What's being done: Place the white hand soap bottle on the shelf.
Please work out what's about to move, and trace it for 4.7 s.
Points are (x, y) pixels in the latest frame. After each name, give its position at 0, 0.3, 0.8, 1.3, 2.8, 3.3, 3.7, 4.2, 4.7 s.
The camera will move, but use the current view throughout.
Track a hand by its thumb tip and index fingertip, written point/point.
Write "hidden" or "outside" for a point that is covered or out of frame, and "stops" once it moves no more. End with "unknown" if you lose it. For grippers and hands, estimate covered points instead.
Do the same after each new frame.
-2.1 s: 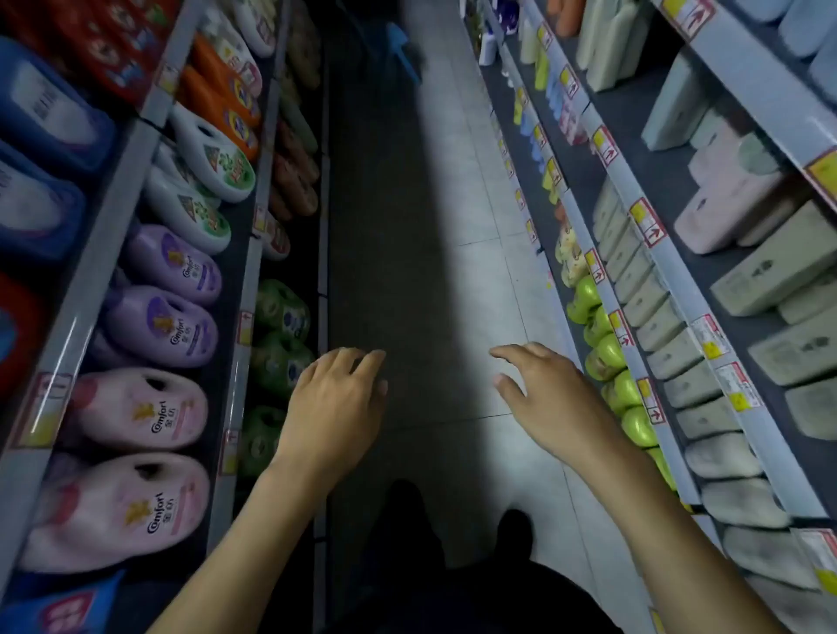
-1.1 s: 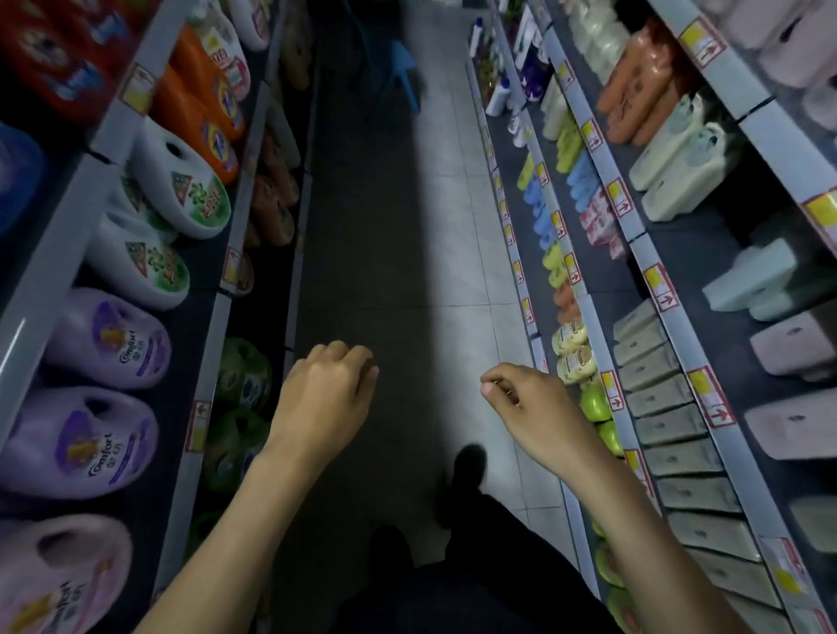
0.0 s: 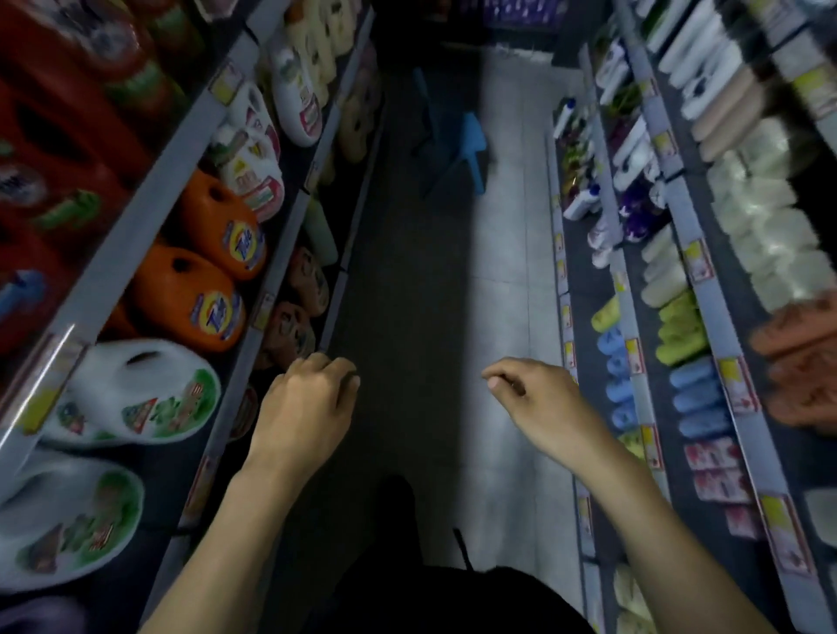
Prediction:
left hand: (351, 379)/(349, 368) (412, 251)/(411, 246) (490, 104)/(489, 105) (455, 17)/(453, 23) outside outside (590, 10)/(590, 14) (554, 94)/(559, 98) (559, 51)/(561, 53)
right hand: (490, 381)/(479, 379) (543, 264)/(532, 263) (587, 123)/(577, 130) (547, 24)/(540, 31) outside outside (592, 31)/(590, 39) (554, 108)/(559, 113) (567, 52)/(571, 57)

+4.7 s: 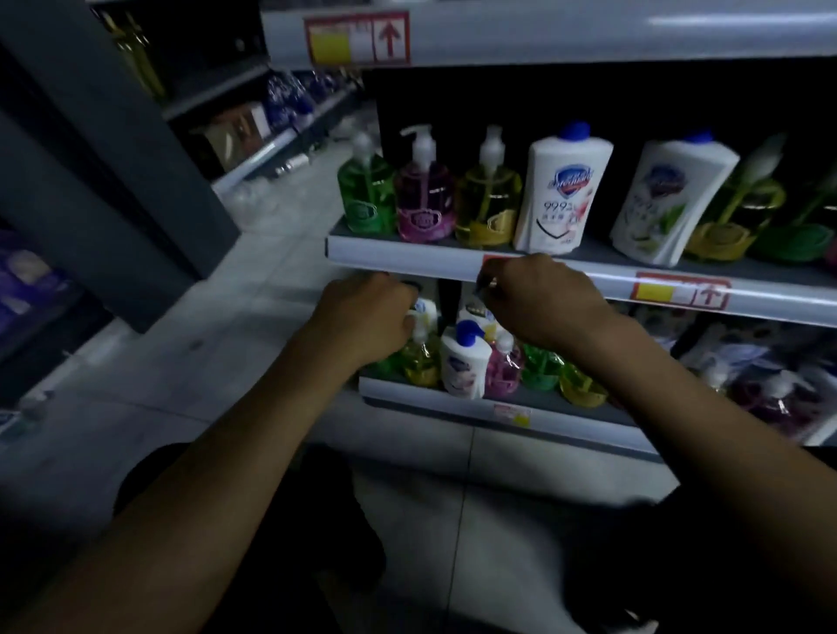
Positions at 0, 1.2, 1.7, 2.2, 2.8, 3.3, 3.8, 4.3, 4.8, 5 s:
left hand: (417, 306)/(410, 303) outside outside outside outside outside outside outside outside outside
right hand: (482, 282)/(484, 279) outside outside outside outside outside outside outside outside outside

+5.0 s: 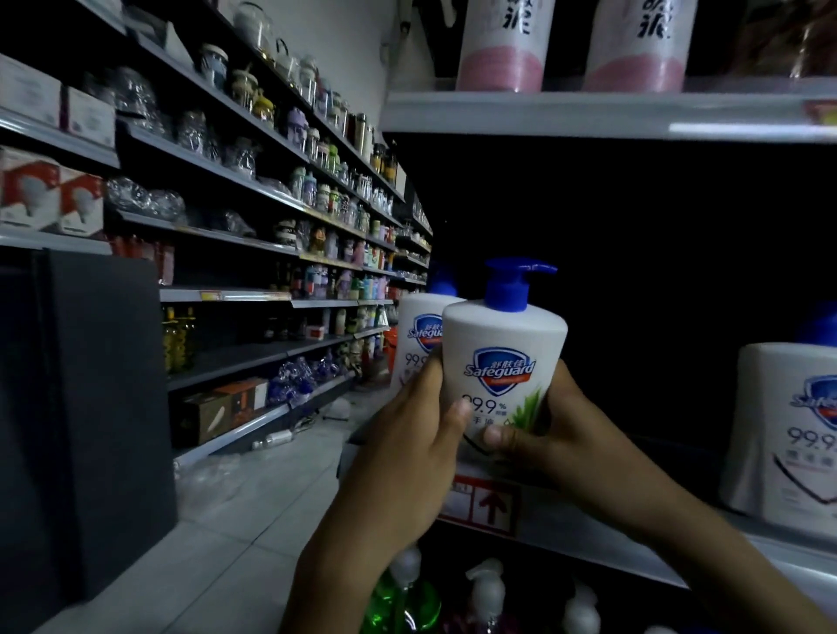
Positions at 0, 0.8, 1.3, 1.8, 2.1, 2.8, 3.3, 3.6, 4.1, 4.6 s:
white pump soap bottle, green aloe label: (501, 379) (435, 370) (434, 369) (425, 366) stops
white pump soap bottle, pink flower label: (791, 434) (791, 434) (791, 434) (791, 434) (791, 434) (791, 434) (791, 425) (678, 407) (571, 393) (529, 380)
left hand: (469, 394)/(469, 339) (408, 376)/(411, 348) (403, 393)/(410, 370) (386, 397)/(408, 386) (389, 395)/(413, 388) (639, 480)/(641, 455) (755, 478)/(742, 471) (653, 443)/(639, 388) (441, 425)/(412, 350) (435, 413)/(409, 346)
right hand: (480, 434)/(493, 356) (425, 400)/(476, 355) (426, 424)/(437, 350) (409, 426)/(450, 340) (409, 426)/(437, 358) outside (788, 504)/(806, 455) (681, 470)/(704, 425) (573, 434)/(588, 384) (526, 417)/(543, 378)

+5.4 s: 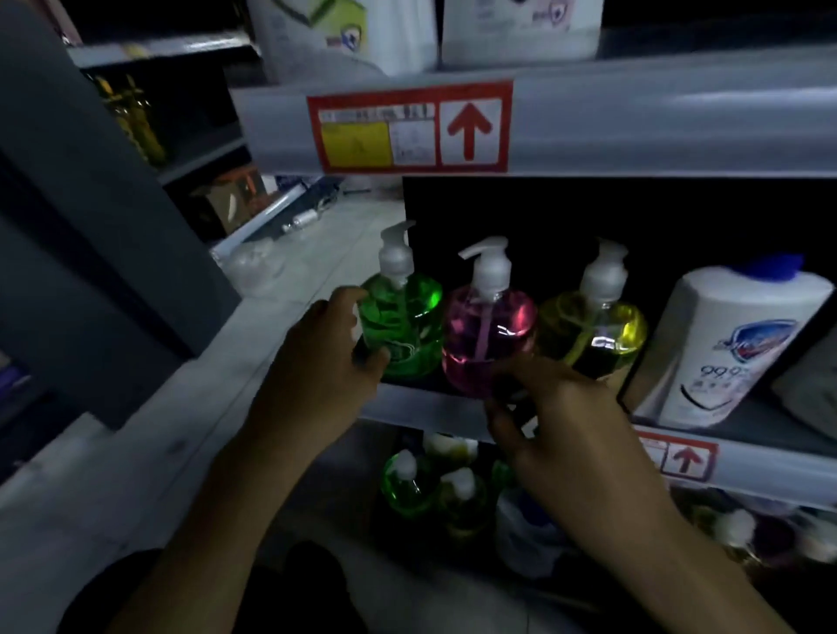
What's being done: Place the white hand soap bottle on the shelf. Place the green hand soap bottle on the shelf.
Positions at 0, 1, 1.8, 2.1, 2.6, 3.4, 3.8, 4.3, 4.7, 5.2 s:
white pump soap bottle, pink flower label: (726, 346) (726, 346) (743, 380) (809, 384) hidden outside outside (534, 29) stops
yellow clear pump soap bottle: (591, 340) (591, 340) (591, 340) (591, 340) (591, 340) (591, 340) (591, 340) (591, 340) (591, 340) (693, 333)
left hand: (387, 344)/(372, 290) (664, 349)/(667, 323) (696, 411)/(673, 416) (709, 397)/(741, 392) unknown
right hand: (487, 403)/(477, 379) (811, 346)/(826, 282) (754, 433)/(779, 343) (821, 433)/outside unknown

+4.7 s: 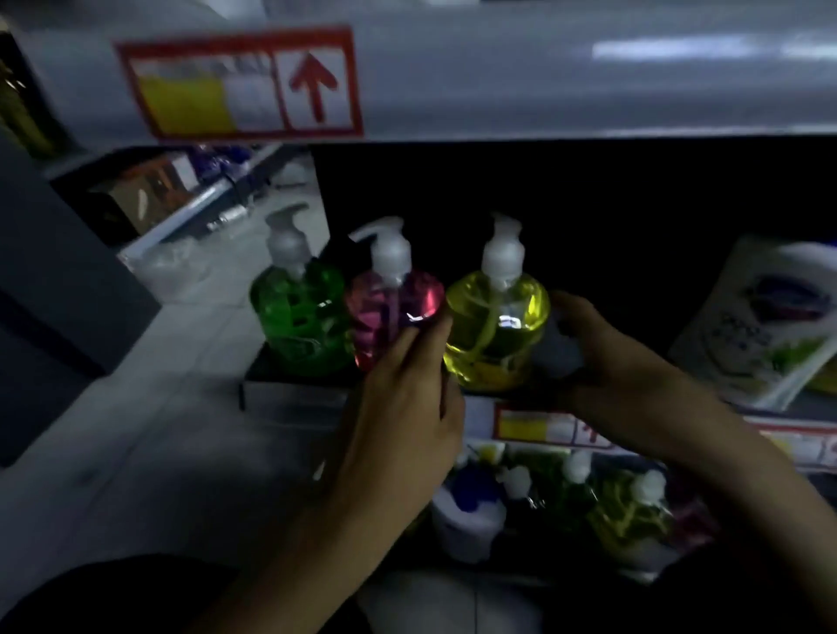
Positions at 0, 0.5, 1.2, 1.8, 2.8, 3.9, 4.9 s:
yellow clear pump soap bottle: (496, 327) (589, 306) (626, 316) stops
pink clear pump soap bottle: (392, 314) (392, 314) (406, 315) (503, 322) (538, 314) stops
green clear pump soap bottle: (303, 315) (303, 315) (303, 315) (317, 280) (320, 293) stops
green clear pump soap bottle: (333, 490) (333, 490) (333, 490) (333, 490) (333, 490) (313, 514) (418, 425)
left hand: (455, 364)/(455, 295) (556, 361)/(577, 282) (396, 350)/(413, 216) (284, 294)/(306, 248) (272, 301)/(275, 275) (303, 543)/(311, 489) (406, 460)/(403, 393)
right hand: (516, 387)/(525, 286) (576, 337)/(622, 275) (403, 384)/(425, 258) (470, 332)/(502, 274) (339, 318)/(358, 284) (324, 484)/(321, 456) (475, 324)/(449, 259)

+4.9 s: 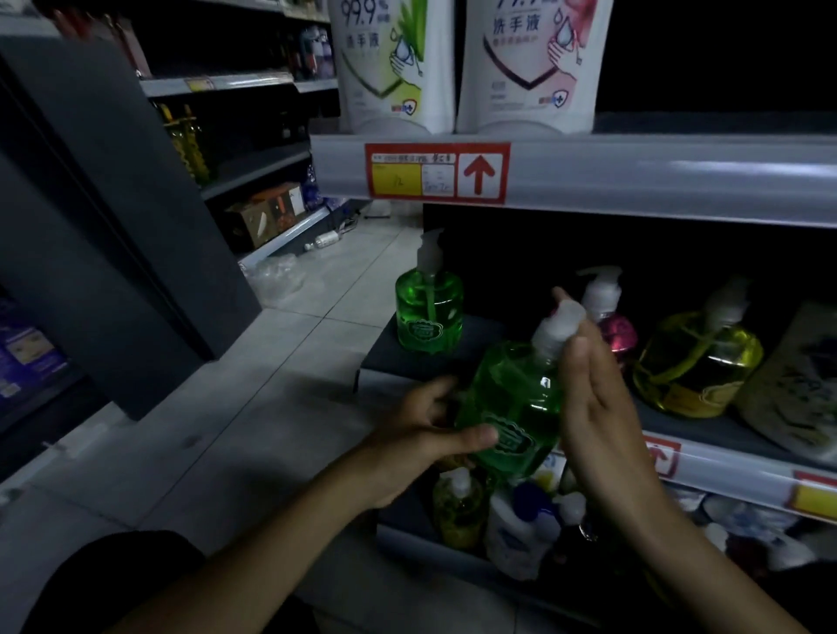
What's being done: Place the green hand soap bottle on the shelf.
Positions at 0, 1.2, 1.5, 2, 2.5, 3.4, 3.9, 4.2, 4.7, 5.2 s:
white pump soap bottle, green aloe label: (798, 386) (798, 386) (798, 386) (798, 386) (798, 386) (798, 386) outside outside outside outside
green clear pump soap bottle: (513, 408) (510, 333) (494, 323) (484, 313) (484, 314) (465, 315) stops
left hand: (496, 436)/(492, 392) (436, 327)/(418, 269) (426, 341)/(414, 265) (433, 332)/(408, 268) (425, 336)/(401, 259) (808, 401)/(824, 323) (824, 392)/(831, 339) (784, 388)/outside outside (756, 9)/outside
right hand: (566, 337)/(549, 291) (491, 377)/(539, 290) (475, 366)/(516, 289) (457, 343)/(501, 296) (470, 352)/(510, 287) outside outside outside unknown

